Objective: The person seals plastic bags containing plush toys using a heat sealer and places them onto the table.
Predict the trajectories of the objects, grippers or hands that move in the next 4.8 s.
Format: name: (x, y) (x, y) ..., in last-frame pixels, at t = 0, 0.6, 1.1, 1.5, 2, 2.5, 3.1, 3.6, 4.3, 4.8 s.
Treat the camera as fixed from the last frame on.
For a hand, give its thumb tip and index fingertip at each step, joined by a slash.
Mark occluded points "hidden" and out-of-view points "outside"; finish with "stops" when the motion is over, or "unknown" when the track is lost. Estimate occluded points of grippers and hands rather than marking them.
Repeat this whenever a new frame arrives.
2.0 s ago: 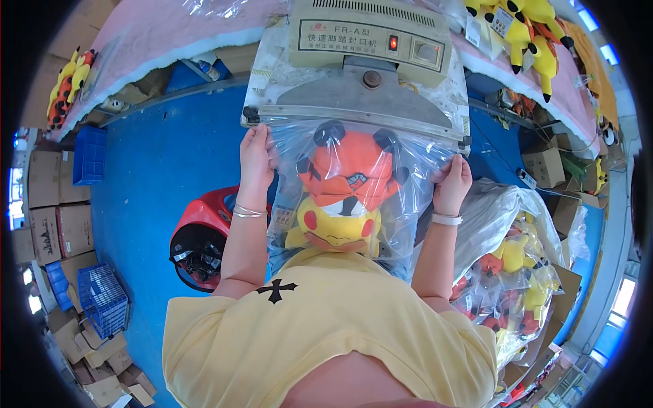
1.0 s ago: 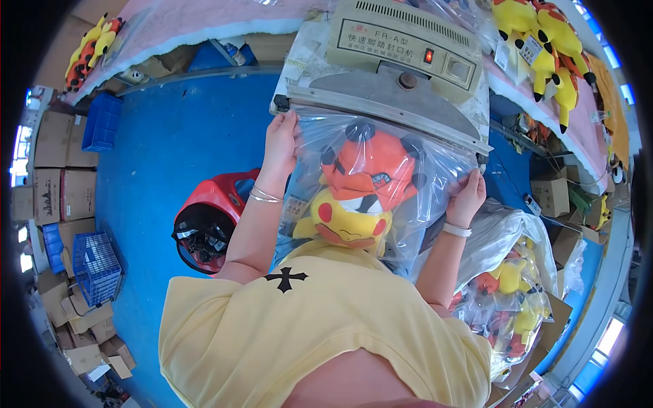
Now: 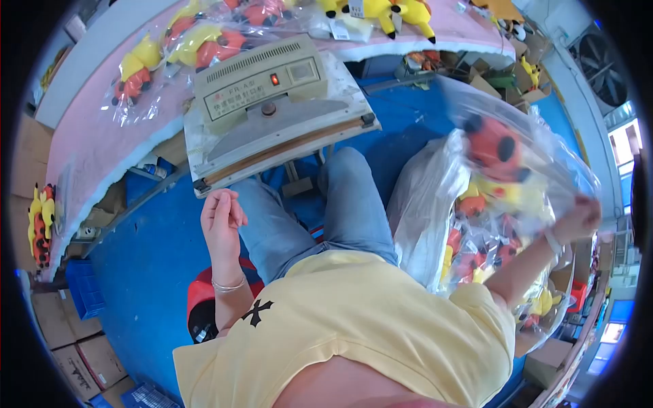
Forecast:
bagged yellow and red plush toy: (137, 69) (137, 69) (137, 69) (124, 81) (98, 275) (214, 349) (195, 305) (209, 276) (258, 277) (252, 262)
left hand: (226, 194)/(237, 194) (156, 148)/(163, 144) (156, 110)/(149, 107) (119, 120)/(120, 121) unknown
right hand: (592, 203)/(584, 194) (444, 140)/(447, 130) (396, 152)/(396, 141) (394, 153)/(392, 141) (276, 156)/(264, 132) (222, 308)/(193, 303) (230, 333)/(209, 352) (283, 281)/(237, 278) (382, 110)/(369, 99) (411, 133)/(398, 132)

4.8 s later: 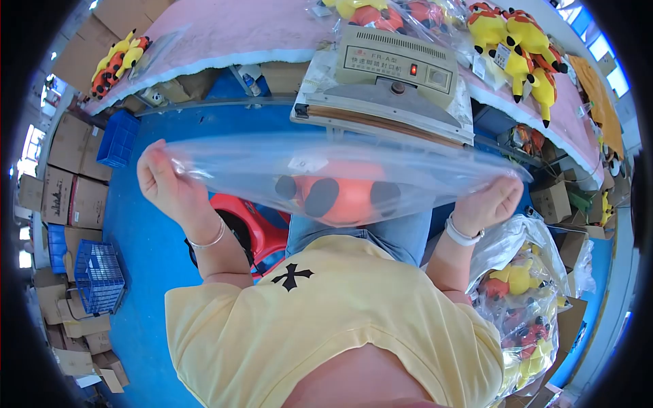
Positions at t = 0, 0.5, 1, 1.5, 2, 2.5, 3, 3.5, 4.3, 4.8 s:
bagged yellow and red plush toy: (337, 190) (327, 198) (290, 207) (283, 213) (301, 207) (352, 188) (362, 198) stops
left hand: (150, 150)/(164, 152) (135, 179)/(155, 182) (132, 187)/(152, 178) (172, 184)/(189, 176) (184, 186)/(198, 181) (253, 75)/(265, 84) (308, 115)/(316, 125) (307, 110)/(316, 120) (307, 106)/(316, 116) (304, 106)/(311, 113)
right hand: (509, 175)/(500, 168) (508, 172)/(498, 164) (496, 186)/(488, 187) (507, 241)/(479, 207) (457, 214)/(448, 214) (498, 146)/(496, 147) (459, 162)/(459, 166) (462, 153)/(455, 156) (465, 151)/(464, 144) (465, 148)/(461, 148)

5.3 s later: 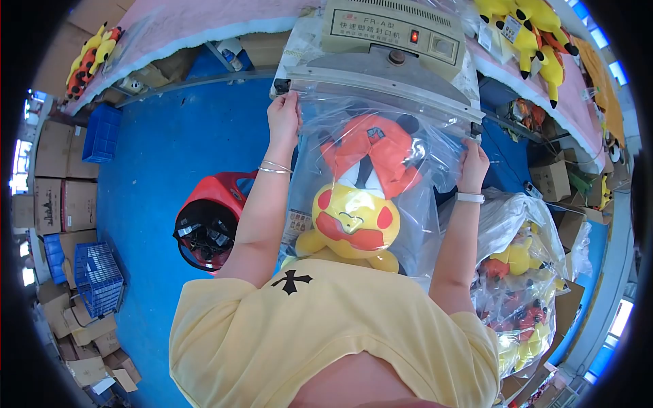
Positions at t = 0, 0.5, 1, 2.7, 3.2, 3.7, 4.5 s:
bagged yellow and red plush toy: (361, 189) (360, 186) (361, 185) (366, 182) (367, 182) (367, 183) (376, 180)
left hand: (292, 95)/(297, 99) (287, 92)/(284, 92) (290, 94)/(286, 98) stops

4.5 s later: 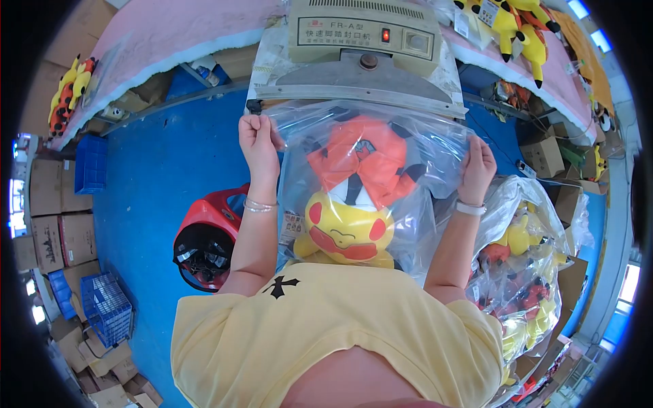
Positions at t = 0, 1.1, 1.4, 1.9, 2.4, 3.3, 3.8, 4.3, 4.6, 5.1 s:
bagged yellow and red plush toy: hidden outside outside outside outside outside hidden (281, 262) (312, 269) (308, 248)
left hand: (265, 118)/(259, 126) outside unknown
right hand: (478, 141)/(472, 138) (506, 319)/(503, 322) (494, 299)/(493, 303) (492, 274)/(496, 278) (532, 146)/(540, 139) unknown

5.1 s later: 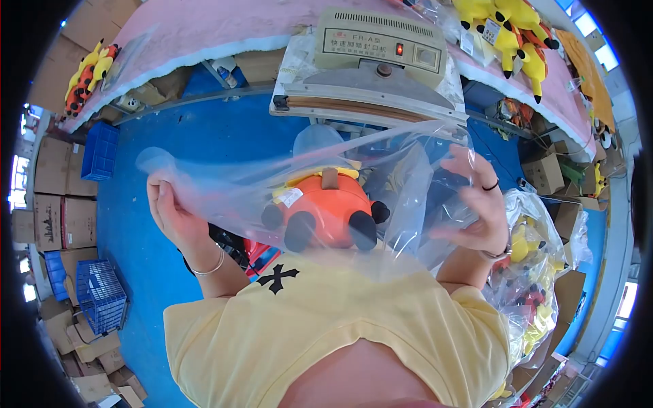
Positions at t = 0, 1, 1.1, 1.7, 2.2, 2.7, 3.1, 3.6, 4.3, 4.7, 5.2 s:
bagged yellow and red plush toy: (324, 204) (323, 201) (325, 198) (331, 198) (332, 196) (339, 198) (339, 199) (299, 203) (296, 219) (275, 300) (358, 205)
left hand: (162, 183)/(170, 178) (139, 189)/(149, 192) (140, 186)/(149, 188) (139, 184)/(138, 174) (139, 187)/(137, 174) (138, 182)/(147, 176) (141, 179)/(152, 178) (144, 169)/(153, 166) (150, 203)/(164, 198) (70, 218)/(80, 211) (268, 93)/(279, 97)
right hand: (436, 232)/(449, 183) (509, 218)/(513, 220) (514, 220)/(516, 222) (496, 225)/(501, 205) (516, 215)/(520, 214) (539, 235)/(542, 236) (508, 261)/(519, 220) (450, 229)/(453, 201) (438, 206)/(443, 206) (528, 204)/(532, 194) (469, 145)/(462, 144)

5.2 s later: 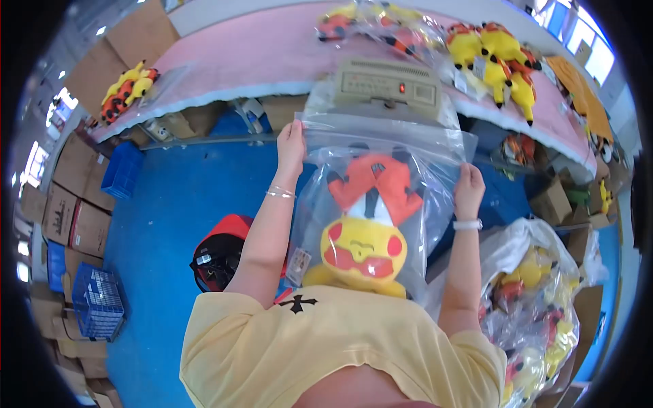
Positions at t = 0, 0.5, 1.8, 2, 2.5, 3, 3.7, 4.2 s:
bagged yellow and red plush toy: (369, 219) (369, 223) (372, 217) (372, 217) (373, 215) (372, 206) (369, 202) (373, 211)
left hand: (297, 123)/(305, 128) (310, 139)/(315, 144) (310, 135)/(305, 135) (309, 133)/(304, 134) (303, 128)/(297, 131) (303, 121)/(299, 126) (301, 120)/(297, 126) unknown
right hand: (466, 166)/(461, 167) (450, 173)/(444, 178) (458, 166)/(450, 173) (460, 161)/(452, 168) (458, 157)/(453, 163) (459, 156)/(457, 160) unknown

